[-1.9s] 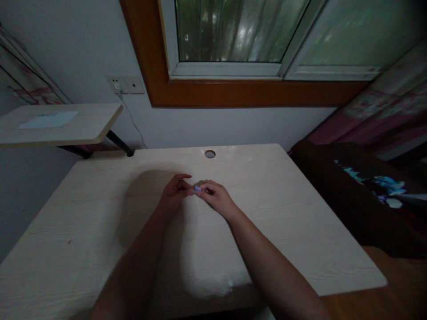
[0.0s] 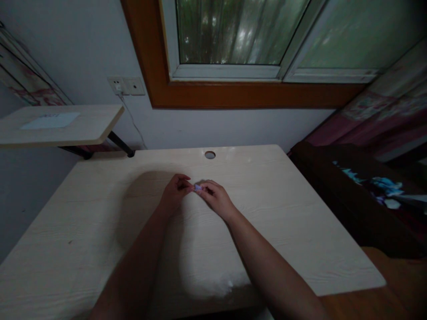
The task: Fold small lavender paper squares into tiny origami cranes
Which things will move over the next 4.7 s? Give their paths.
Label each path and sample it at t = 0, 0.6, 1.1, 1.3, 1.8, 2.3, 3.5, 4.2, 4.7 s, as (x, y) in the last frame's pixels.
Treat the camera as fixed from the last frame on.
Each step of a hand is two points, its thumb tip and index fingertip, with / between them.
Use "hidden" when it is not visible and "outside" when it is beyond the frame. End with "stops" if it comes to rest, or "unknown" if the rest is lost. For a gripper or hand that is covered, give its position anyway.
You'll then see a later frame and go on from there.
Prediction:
left hand: (193, 188)/(188, 180) (193, 188)/(188, 182) (194, 187)/(187, 182) (194, 187)/(188, 182) (191, 183)/(185, 176) (192, 183)/(193, 182) (195, 188)/(195, 190) stops

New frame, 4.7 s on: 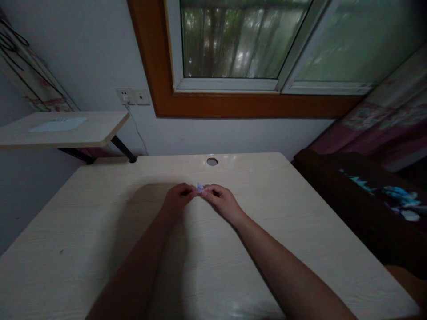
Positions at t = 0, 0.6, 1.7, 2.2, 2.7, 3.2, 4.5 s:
left hand: (197, 192)/(195, 194) (199, 195)/(197, 195) (197, 196)/(198, 200) (197, 195)/(198, 200) (196, 193)/(197, 200) (188, 185)/(192, 189) (198, 196)/(196, 196)

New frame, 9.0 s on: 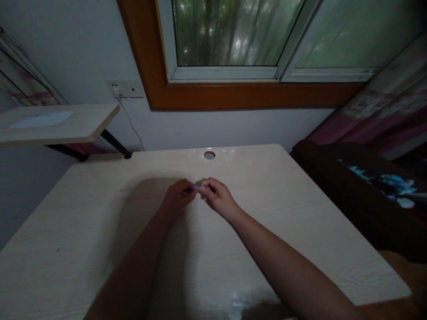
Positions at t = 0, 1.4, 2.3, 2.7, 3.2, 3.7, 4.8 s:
left hand: (197, 191)/(195, 191) (196, 191)/(195, 191) (198, 194)/(196, 194) (198, 194)/(196, 194) (196, 191)/(195, 193) (189, 184)/(192, 195) (196, 189)/(195, 190)

